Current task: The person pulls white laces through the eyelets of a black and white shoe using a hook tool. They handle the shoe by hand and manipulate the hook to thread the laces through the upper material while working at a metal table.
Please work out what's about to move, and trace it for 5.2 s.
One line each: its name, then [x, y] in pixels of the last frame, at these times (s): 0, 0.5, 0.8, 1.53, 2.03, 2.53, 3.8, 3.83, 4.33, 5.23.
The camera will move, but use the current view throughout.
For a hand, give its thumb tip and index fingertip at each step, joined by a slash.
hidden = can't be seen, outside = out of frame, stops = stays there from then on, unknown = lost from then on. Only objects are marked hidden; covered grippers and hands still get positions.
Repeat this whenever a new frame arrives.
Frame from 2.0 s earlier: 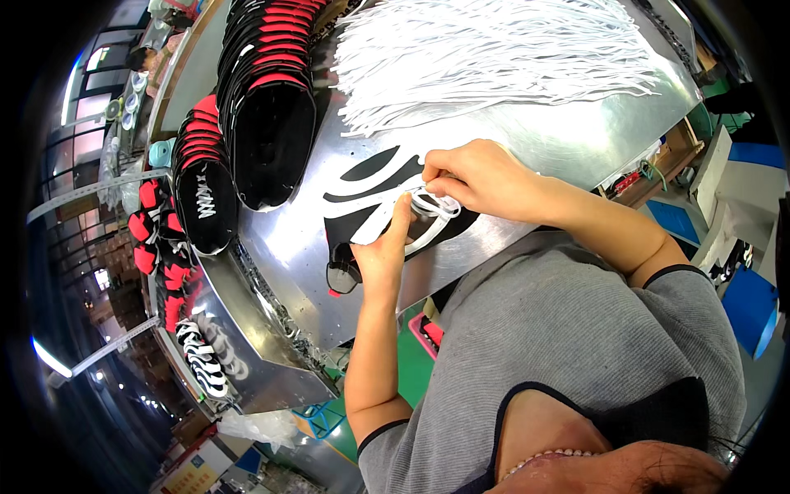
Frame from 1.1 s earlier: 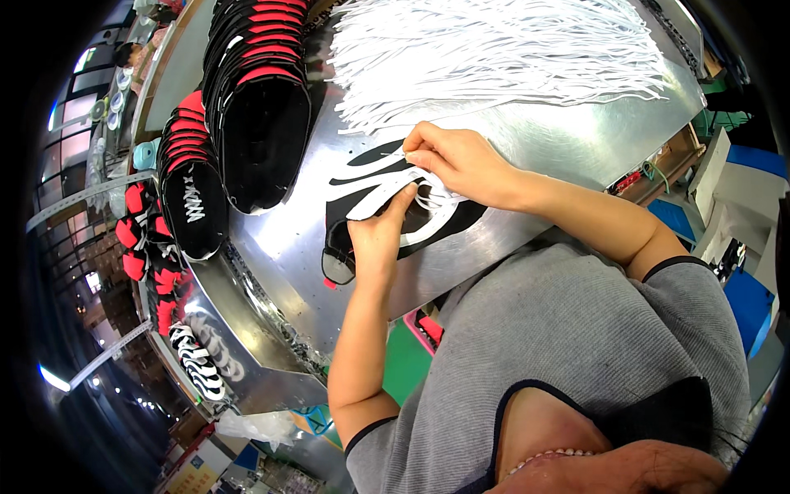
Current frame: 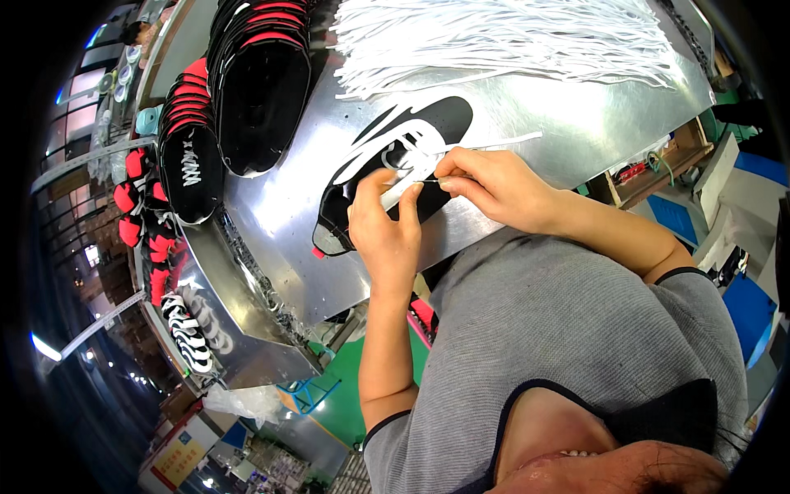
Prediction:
black and white shoe upper: [397, 170] [398, 169] [405, 171] [406, 197] [410, 205] [408, 194] [400, 157] [398, 154] [382, 153] [408, 170]
white shoelace: [422, 156] [424, 155] [425, 164] [432, 179] [435, 190] [432, 187] [416, 155] [413, 151] [417, 134] [435, 144]
lacing hook tool: [439, 180] [441, 180] [437, 167] [424, 125] [410, 150] [441, 162] [501, 256] [505, 256] [468, 143] [452, 115]
left hand: [412, 184]/[394, 183] [420, 191]/[407, 186] [425, 195]/[411, 190] [436, 215]/[428, 215] [410, 181]/[382, 171] [413, 181]/[383, 172] [418, 188]/[404, 182] [413, 183]/[399, 178] [429, 185]/[415, 183] [445, 177]/[423, 169]
right hand: [447, 185]/[447, 176] [448, 185]/[451, 176] [445, 183]/[449, 172] [413, 158]/[398, 148] [396, 168]/[399, 166] [434, 172]/[436, 161] [505, 254]/[495, 245] [509, 254]/[498, 245] [446, 160]/[449, 159] [436, 129]/[439, 112]

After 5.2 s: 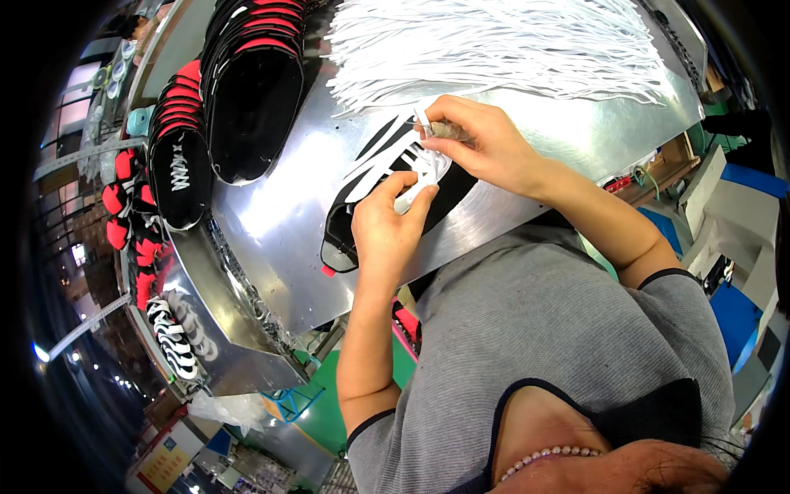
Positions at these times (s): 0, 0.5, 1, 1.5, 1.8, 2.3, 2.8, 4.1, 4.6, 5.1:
black and white shoe upper: [397, 183] [403, 174] [403, 176] [408, 188] [392, 205] [396, 210] [407, 201] [395, 204] stops
white shoelace: [426, 158] [422, 156] [427, 162] [435, 215] [427, 207] [436, 212] [416, 191] [418, 192] [424, 192] [424, 198]
lacing hook tool: [444, 130] [467, 175] [453, 176] [428, 195] [438, 142] [427, 183] [463, 27] [430, 164] [437, 157] [423, 167]
left hand: [434, 190]/[412, 182] [432, 185]/[414, 184] [442, 193]/[426, 190] [438, 211]/[430, 210] [424, 219]/[417, 219] [430, 219]/[421, 219] [439, 224]/[424, 211] [399, 188]/[374, 177] stops
right hand: [428, 143]/[431, 127] [466, 179]/[473, 172] [450, 179]/[456, 174] [453, 187]/[427, 174] [420, 174]/[400, 160] [439, 197]/[428, 184] [436, 66]/[415, 52] [417, 172]/[421, 164] [424, 171]/[424, 163] [418, 177]/[424, 167]

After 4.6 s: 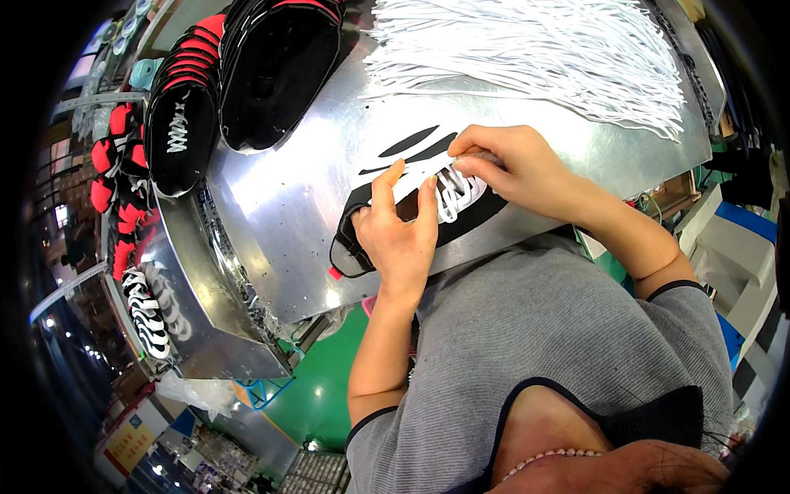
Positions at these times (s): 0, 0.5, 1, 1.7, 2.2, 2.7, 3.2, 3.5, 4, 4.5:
black and white shoe upper: [423, 198] [425, 197] [435, 190] [438, 184] [453, 177] [445, 176] [450, 178] stops
white shoelace: [457, 189] [456, 195] [471, 190] [448, 185] [476, 170] [465, 156] [473, 163] [474, 158] [480, 165] [477, 163]
lacing hook tool: [475, 156] [458, 163] [487, 150] [450, 187] [492, 213] [491, 186] [492, 185] [486, 184] [507, 203] [503, 202]
left hand: [430, 182]/[403, 165] [429, 184]/[404, 163] [437, 192]/[417, 163] [443, 184]/[422, 148] [431, 170]/[417, 147] [450, 210]/[440, 196] [473, 206]/[450, 188] [471, 204]/[450, 189] stops
right hand: [461, 168]/[460, 159] [452, 173]/[459, 163] [473, 165]/[473, 153] [462, 181]/[446, 177] [477, 230]/[467, 219] [470, 198]/[473, 194] [463, 193]/[474, 197] [461, 195]/[472, 196] [497, 211]/[500, 195] [493, 209]/[496, 196]

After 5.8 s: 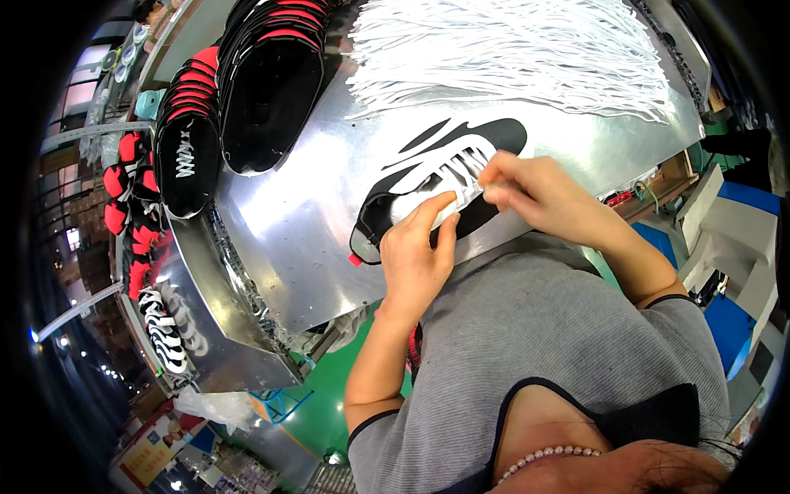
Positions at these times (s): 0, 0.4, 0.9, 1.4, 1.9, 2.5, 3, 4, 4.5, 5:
black and white shoe upper: [438, 183] [443, 201] [430, 208] [341, 243] [201, 191] [195, 181] stops
white shoelace: [462, 170] [468, 194] [453, 200] [348, 223] [190, 192] [192, 180] stops
lacing hook tool: [496, 185] [522, 189] [482, 137] [384, 160] [370, 168] [342, 186] [372, 176] [408, 165] [417, 190] [428, 215]
black and white shoe upper: [272, 105] [272, 105] [272, 105] [272, 105] [272, 105] [269, 111] [338, 211] [359, 220] [354, 227] [353, 252]
white shoelace: hidden hidden hidden hidden hidden [336, 227] [493, 206] [453, 138] [455, 147] [420, 213]
left hand: [454, 217]/[451, 196] [461, 228]/[447, 210] [425, 248]/[403, 235] [319, 281]/[317, 249] [232, 130]/[203, 135] [254, 166]/[249, 172] [445, 191]/[434, 172] [356, 178]/[393, 180] [371, 201]/[383, 184] [386, 222]/[386, 206]
right hand: [486, 196]/[486, 188] [503, 200]/[492, 191] [477, 145]/[467, 134] [373, 169]/[371, 167] [406, 125]/[410, 117] [341, 210]/[333, 202] [528, 161]/[529, 160] [388, 176]/[389, 179] [395, 203]/[405, 208] [419, 219]/[417, 212]

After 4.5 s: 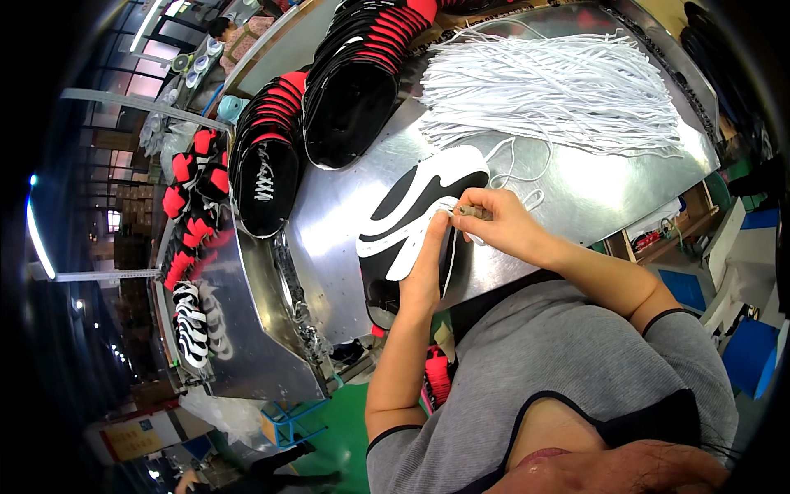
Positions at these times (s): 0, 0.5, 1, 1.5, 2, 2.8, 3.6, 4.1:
lacing hook tool: [472, 211] [479, 229] [474, 199] [468, 171] [462, 147] [472, 241] [552, 103] [508, 41]
black and white shoe upper: [417, 231] [415, 251] [413, 265] [393, 238] [381, 233] [354, 205] [398, 223] [386, 222]
white shoelace: [504, 177] [474, 225] [486, 225] [496, 226] [477, 238] [461, 208] [526, 148] [481, 95]
left hand: [432, 217]/[442, 207] [443, 236]/[444, 224] [465, 243]/[458, 229] [435, 229]/[436, 216] [433, 256]/[414, 235] [377, 238]/[366, 230] [402, 225]/[394, 214] [562, 130]/[567, 139]
right hand: [453, 219]/[460, 226] [472, 231]/[470, 228] [455, 221]/[455, 216] [459, 182]/[452, 152] [440, 169]/[445, 153] [460, 253]/[469, 251] [535, 115]/[525, 130] [486, 49]/[475, 65]

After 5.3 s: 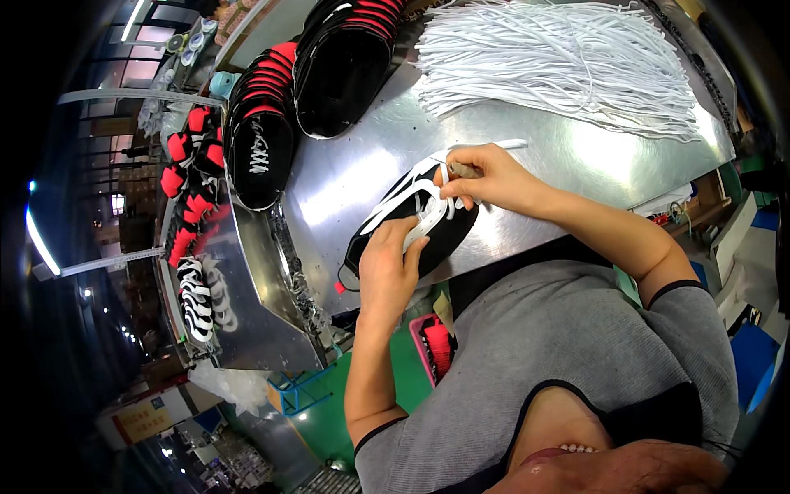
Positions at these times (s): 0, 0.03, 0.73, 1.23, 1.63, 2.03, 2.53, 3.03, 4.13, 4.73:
lacing hook tool: [462, 169] [459, 168] [441, 174] [458, 211] [493, 186] [537, 154] [478, 155] [484, 149] [497, 152] [521, 118]
black and white shoe upper: [413, 220] [414, 220] [415, 218] [416, 212] [419, 220] [408, 225] [381, 230] [387, 221] [414, 201] [413, 172]
white shoelace: [475, 151] [475, 149] [465, 150] [459, 151] [453, 165] [473, 230] [476, 246] [466, 231] [424, 219] [460, 177]
left hand: [422, 237]/[414, 223] [422, 234]/[414, 220] [435, 208]/[429, 212] [431, 211]/[425, 216] [441, 228]/[437, 215] [430, 255]/[442, 243] [438, 225]/[443, 228] [421, 206]/[423, 204] [303, 236]/[302, 237] [385, 186]/[384, 183]
right hand: [445, 193]/[445, 190] [441, 190]/[442, 187] [428, 189]/[425, 180] [462, 212]/[470, 210] [448, 216]/[453, 205] [505, 171]/[506, 153] [460, 192]/[462, 155] [460, 173]/[471, 156] [474, 176]/[480, 159] [503, 135]/[511, 117]

